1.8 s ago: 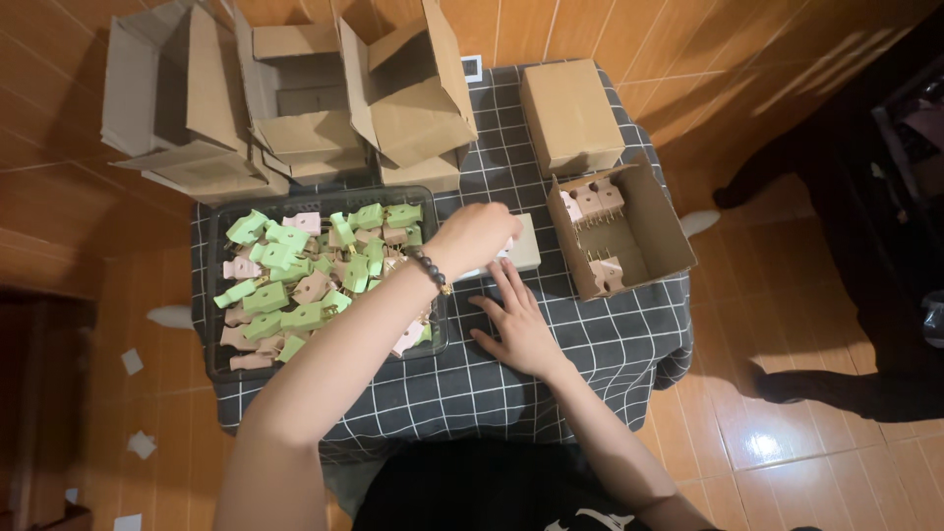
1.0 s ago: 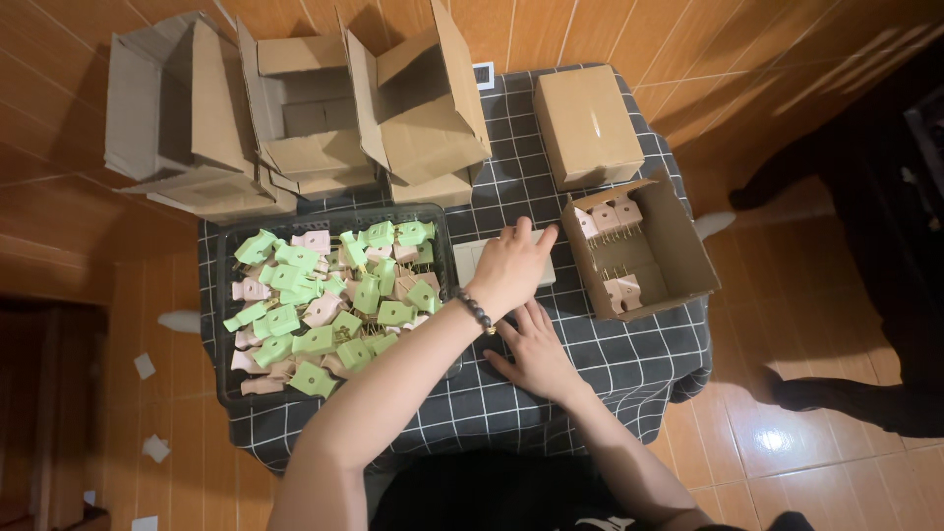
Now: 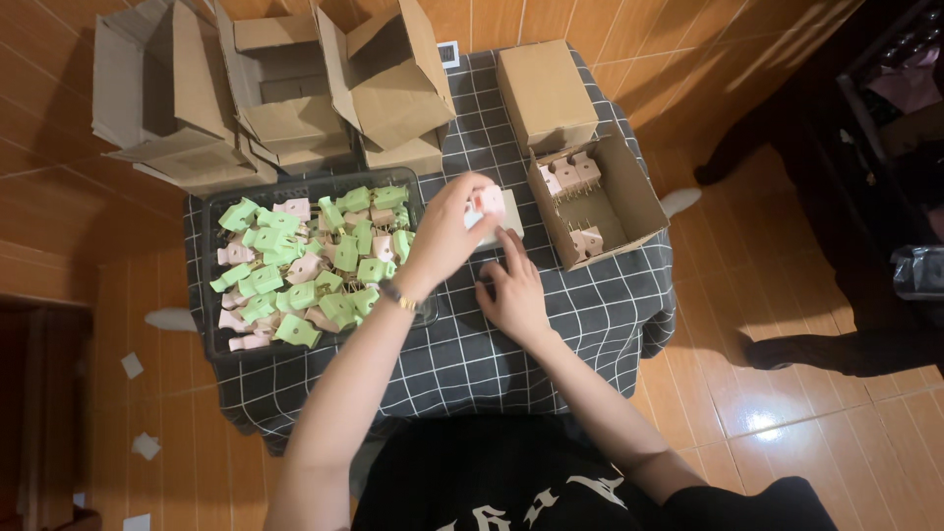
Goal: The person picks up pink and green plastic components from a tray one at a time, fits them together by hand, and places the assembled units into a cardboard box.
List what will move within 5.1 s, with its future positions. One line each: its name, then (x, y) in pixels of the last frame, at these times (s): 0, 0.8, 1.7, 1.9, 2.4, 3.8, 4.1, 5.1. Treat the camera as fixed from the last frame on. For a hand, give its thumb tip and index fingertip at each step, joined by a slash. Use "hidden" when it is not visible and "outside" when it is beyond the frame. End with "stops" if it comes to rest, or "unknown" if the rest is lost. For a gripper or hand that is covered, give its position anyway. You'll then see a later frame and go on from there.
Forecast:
pink plastic electrical plug: (488, 201) (546, 248) (596, 234) (596, 238) (586, 239) (586, 239) (586, 239) hidden
pink plastic electrical plug: hidden hidden hidden hidden hidden (382, 223) (420, 187) (469, 190)
left hand: (500, 221)/(487, 197) (500, 297)/(498, 266) (463, 309)/(468, 300) (456, 310)/(460, 303) (349, 281)/(348, 264) (396, 242)/(378, 231) (408, 196)/(398, 165) (454, 208)/(437, 161)
right hand: (483, 288)/(492, 285) (569, 241)/(561, 230) (590, 223)/(578, 219) (590, 227)/(578, 218) (584, 222)/(596, 226) (450, 238)/(443, 217) (436, 225)/(416, 164) (492, 206)/(493, 174)

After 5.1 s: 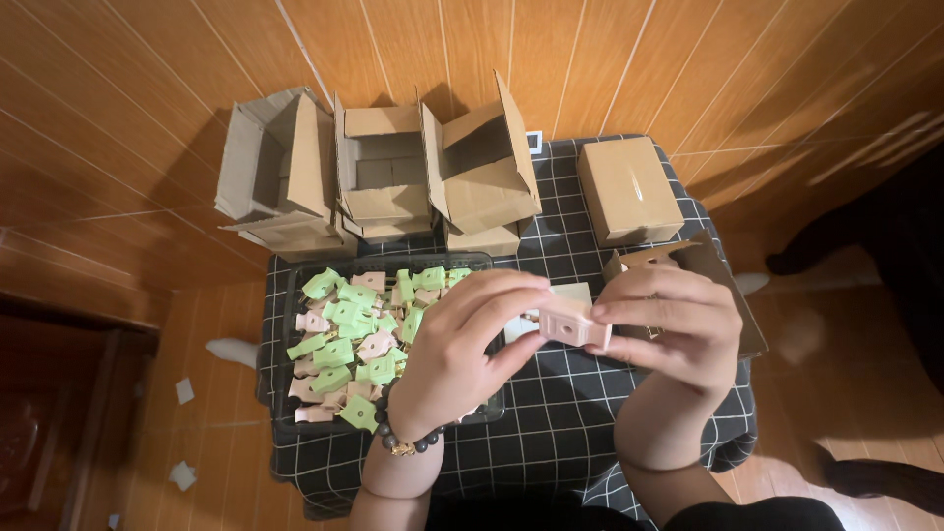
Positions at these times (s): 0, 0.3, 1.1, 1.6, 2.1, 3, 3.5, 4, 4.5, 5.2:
pink plastic electrical plug: (571, 326) (578, 327) (572, 317) (565, 318) (564, 319) (551, 320) (554, 328) (554, 326) (555, 330) (545, 336)
left hand: (551, 338)/(543, 296) (558, 356)/(544, 297) (543, 330)/(542, 289) (551, 323)/(549, 286) (557, 347)/(541, 301) (554, 331)/(537, 289) (549, 342)/(531, 291) (540, 349)/(531, 310) (523, 342)/(523, 304) (557, 373)/(550, 344)
right hand: (594, 345)/(598, 313) (594, 346)/(595, 299) (593, 346)/(593, 301) (579, 351)/(578, 326) (584, 318)/(571, 280) (559, 366)/(560, 324) (594, 345)/(604, 327) (592, 340)/(611, 314) (593, 332)/(605, 309) (552, 316)/(532, 283)

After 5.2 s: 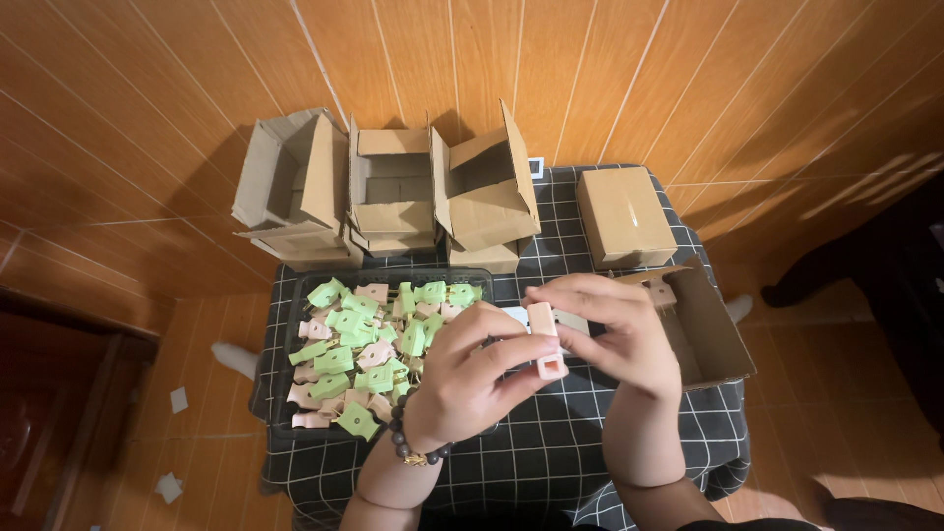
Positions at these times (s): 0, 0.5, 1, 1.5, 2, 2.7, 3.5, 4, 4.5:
pink plastic electrical plug: (546, 339) (542, 325) (546, 323) (547, 317) (552, 322) (547, 320) (561, 328) (559, 323) (542, 330)
left hand: (556, 373)/(551, 344) (536, 346)/(522, 315) (515, 321)/(528, 318) (514, 313)/(543, 273) (532, 331)/(550, 272) (528, 339)/(525, 295) (541, 345)/(538, 309) (547, 342)/(535, 320) (545, 348)/(534, 299)
right hand: (552, 322)/(535, 291) (579, 339)/(570, 314) (577, 346)/(588, 332) (564, 374)/(577, 335) (546, 357)/(562, 330) (562, 349)/(581, 292) (569, 348)/(581, 304) (580, 340)/(566, 304) (543, 344)/(547, 298)

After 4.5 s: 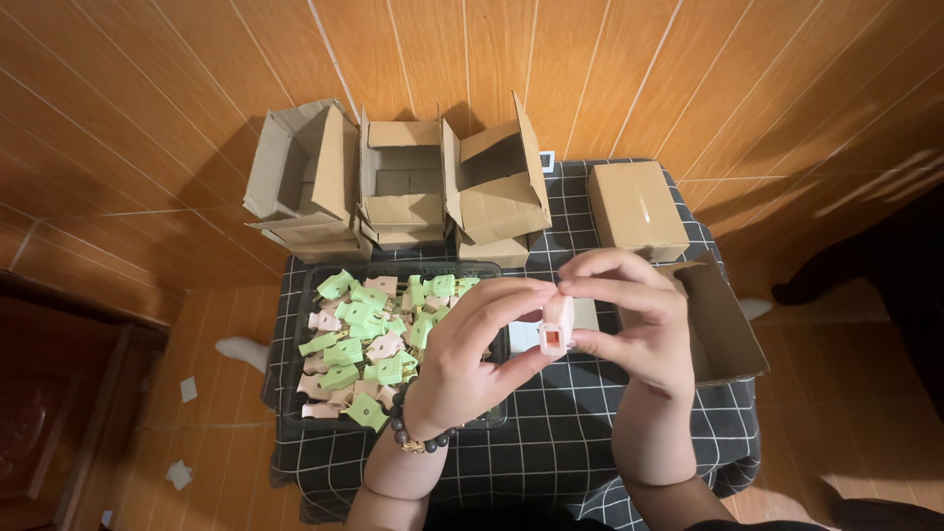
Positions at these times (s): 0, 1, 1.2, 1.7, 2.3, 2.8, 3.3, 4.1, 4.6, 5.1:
left hand: (559, 341)/(549, 291) (550, 338)/(542, 288) (549, 351)/(535, 294) (541, 330)/(545, 295) (551, 350)/(534, 299) (555, 334)/(549, 295) (540, 335)/(537, 314) (544, 340)/(549, 308) (553, 326)/(561, 299) (544, 323)/(543, 281)
right hand: (556, 338)/(561, 291) (580, 341)/(595, 307) (577, 342)/(586, 304) (578, 337)/(591, 310) (592, 343)/(592, 302) (577, 360)/(590, 326) (584, 336)/(594, 319) (572, 308)/(546, 307) (597, 379)/(532, 285) (601, 326)/(527, 299)

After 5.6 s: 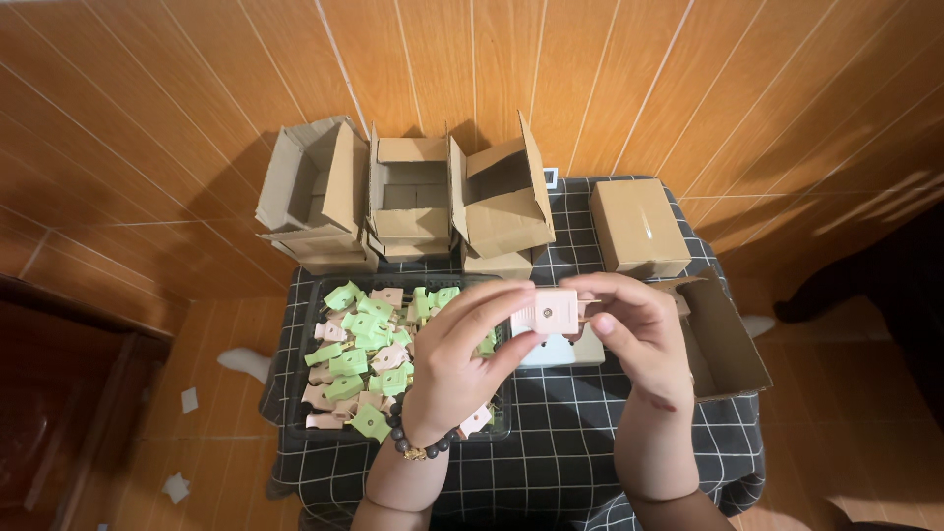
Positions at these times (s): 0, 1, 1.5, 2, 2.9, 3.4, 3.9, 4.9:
pink plastic electrical plug: (547, 313) (557, 316) (562, 318) (563, 329) (556, 320) (546, 328) (545, 356) hidden
left hand: (541, 334)/(537, 293) (549, 325)/(551, 285) (549, 327)/(549, 283) (556, 349)/(541, 309) (540, 335)/(545, 310) (553, 349)/(532, 318) (540, 364)/(546, 312) (543, 330)/(537, 322)
right hand: (602, 317)/(570, 290) (570, 352)/(588, 309) (564, 353)/(582, 302) (600, 352)/(583, 310) (572, 324)/(564, 281) (564, 365)/(540, 291) (571, 346)/(560, 372) (530, 408)/(534, 370)

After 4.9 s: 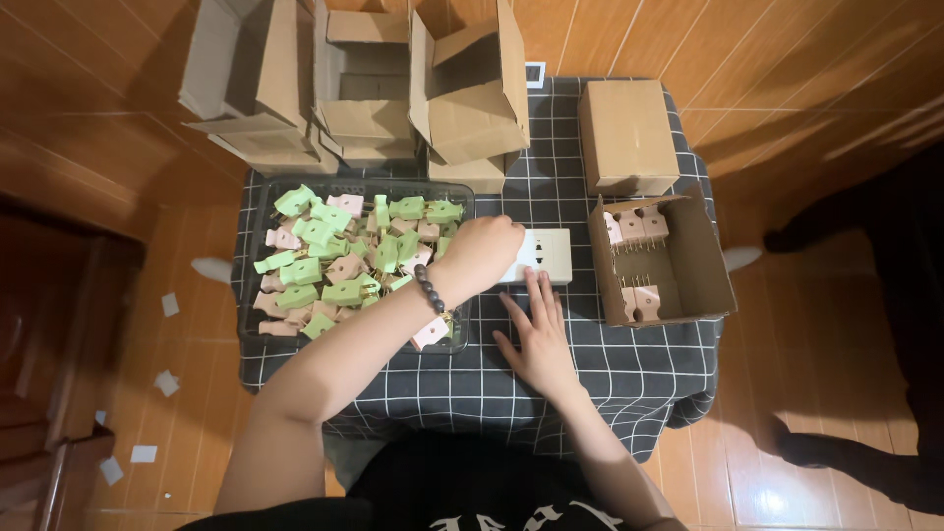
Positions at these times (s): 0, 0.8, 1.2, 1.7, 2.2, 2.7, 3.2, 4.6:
pink plastic electrical plug: hidden (523, 245) (535, 254) (540, 252) (544, 250) (543, 296) (629, 329) hidden
left hand: (516, 257)/(511, 248) (529, 266)/(512, 245) (529, 249)/(547, 247) (551, 247)/(573, 229) (538, 267)/(538, 253) (544, 310)/(548, 279) (532, 384)/(537, 346) (467, 371)/(475, 361)
right hand: (497, 335)/(504, 298) (498, 337)/(506, 309) (499, 336)/(505, 307) (497, 335)/(503, 306) (495, 336)/(502, 307) (543, 322)/(540, 298) (617, 343)/(628, 316) (669, 290)/(671, 281)

